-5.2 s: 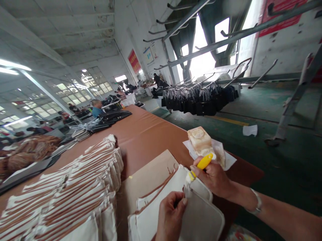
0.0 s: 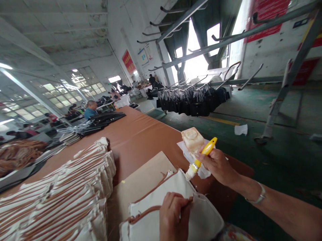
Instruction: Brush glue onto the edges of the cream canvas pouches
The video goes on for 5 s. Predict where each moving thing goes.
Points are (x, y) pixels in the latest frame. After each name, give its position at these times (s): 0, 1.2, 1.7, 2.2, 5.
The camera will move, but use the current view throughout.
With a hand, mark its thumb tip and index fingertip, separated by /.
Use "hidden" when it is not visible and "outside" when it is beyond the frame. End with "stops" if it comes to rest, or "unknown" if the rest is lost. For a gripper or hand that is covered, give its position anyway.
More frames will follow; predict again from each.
yellow-handled glue brush: (201, 159) (228, 146) (210, 147) (215, 160) hidden
cream canvas pouch with brown trim: (174, 224) (183, 210) (169, 221) (160, 228) outside
left hand: (188, 203)/(189, 207) (169, 194)/(166, 202) unknown
right hand: (197, 154)/(199, 160) (224, 145)/(222, 148) (206, 148)/(205, 150) (213, 163)/(209, 162) unknown

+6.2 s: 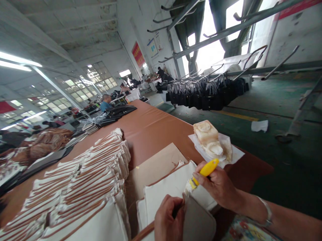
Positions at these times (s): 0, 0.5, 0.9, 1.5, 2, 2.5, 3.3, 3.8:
yellow-handled glue brush: (202, 175) (203, 182) (205, 183) (217, 172) (226, 164) (234, 158) (210, 153) (218, 150)
cream canvas pouch with brown trim: (189, 224) (172, 240) (170, 238) outside (93, 237) (119, 189) stops
cream canvas pouch with brown trim: (171, 189) (171, 189) (171, 189) (171, 189) (171, 189) (191, 185) (207, 188) (209, 189)
left hand: (185, 206)/(185, 208) (186, 220)/(191, 220) (186, 218)/(190, 218) (177, 231)/(170, 238) (106, 210)/(104, 201) (186, 166)/(185, 165) (197, 182)/(198, 181) (199, 186)/(197, 187)
right hand: (197, 173)/(198, 178) (195, 176)/(202, 181) (196, 178)/(202, 185) unknown

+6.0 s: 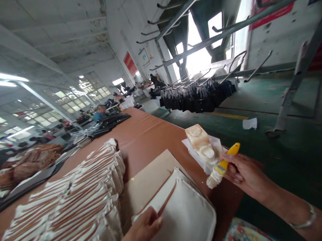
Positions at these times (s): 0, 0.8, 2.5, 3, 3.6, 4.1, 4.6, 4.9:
yellow-handled glue brush: (223, 165) (194, 167) (205, 169) (211, 168) (218, 167) (219, 160) (216, 162) (211, 163)
cream canvas pouch with brown trim: (182, 214) (189, 204) (194, 220) outside outside (104, 213) stops
cream canvas pouch with brown trim: (160, 210) (160, 210) (160, 210) (160, 210) (160, 210) (176, 193) (175, 200) (178, 197)
left hand: (164, 215)/(160, 218) (186, 191)/(188, 190) (195, 205)/(193, 208) (188, 234)/outside (127, 215)/(126, 208) (170, 178)/(171, 179) (170, 190)/(171, 190) (173, 182)/(173, 177)
right hand: (222, 156)/(232, 167) (191, 163)/(193, 167) (196, 166)/(201, 172) unknown

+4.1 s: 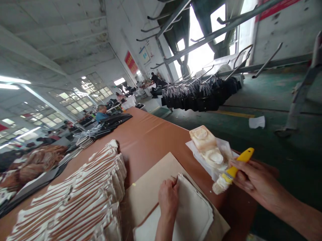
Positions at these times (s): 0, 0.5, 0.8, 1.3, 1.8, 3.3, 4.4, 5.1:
yellow-handled glue brush: (233, 171) (230, 173) (223, 174) (205, 172) (209, 170) (254, 231) (239, 194) (270, 158)
cream canvas pouch with brown trim: (184, 213) (183, 227) (185, 217) (195, 231) outside outside (195, 240) outside
left hand: (175, 186)/(175, 187) (175, 201)/(176, 201) (178, 191)/(178, 184) (190, 194)/(190, 200) (198, 206)/(198, 208) (206, 236)/(210, 238) (171, 228)/(173, 230) outside/(161, 230)
right hand: (232, 162)/(244, 179) (229, 163)/(239, 177) (221, 166)/(232, 180) (202, 163)/(207, 170) (201, 165)/(206, 171) (242, 228)/(243, 238) (236, 178)/(242, 189) (265, 154)/(254, 157)

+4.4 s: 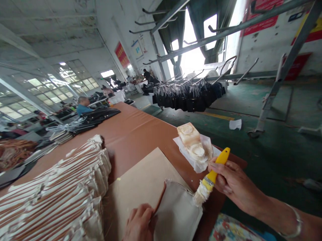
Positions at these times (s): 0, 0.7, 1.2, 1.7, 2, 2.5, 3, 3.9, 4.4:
yellow-handled glue brush: (212, 176) (235, 144) (197, 183) (178, 176) (173, 181) (173, 177) (172, 183) (174, 180) (181, 186)
cream canvas pouch with brown trim: (174, 216) (161, 219) (161, 205) (170, 204) (174, 211) (177, 214) (178, 214) stops
left hand: (154, 214)/(155, 217) (132, 228)/(143, 214) (146, 182)/(146, 187) (157, 185)/(157, 187) (165, 190)/(165, 187) (169, 194)/(170, 187) (169, 193)/(169, 186) (171, 195)/(169, 189) (169, 196)/(168, 188)
right hand: (211, 163)/(215, 172) (232, 141)/(225, 144) (203, 179)/(190, 178) (182, 180)/(181, 178) (177, 183)/(181, 191) (178, 181)/(180, 186) (179, 184)/(176, 188) (183, 182)/(179, 185) (190, 187)/(186, 187)

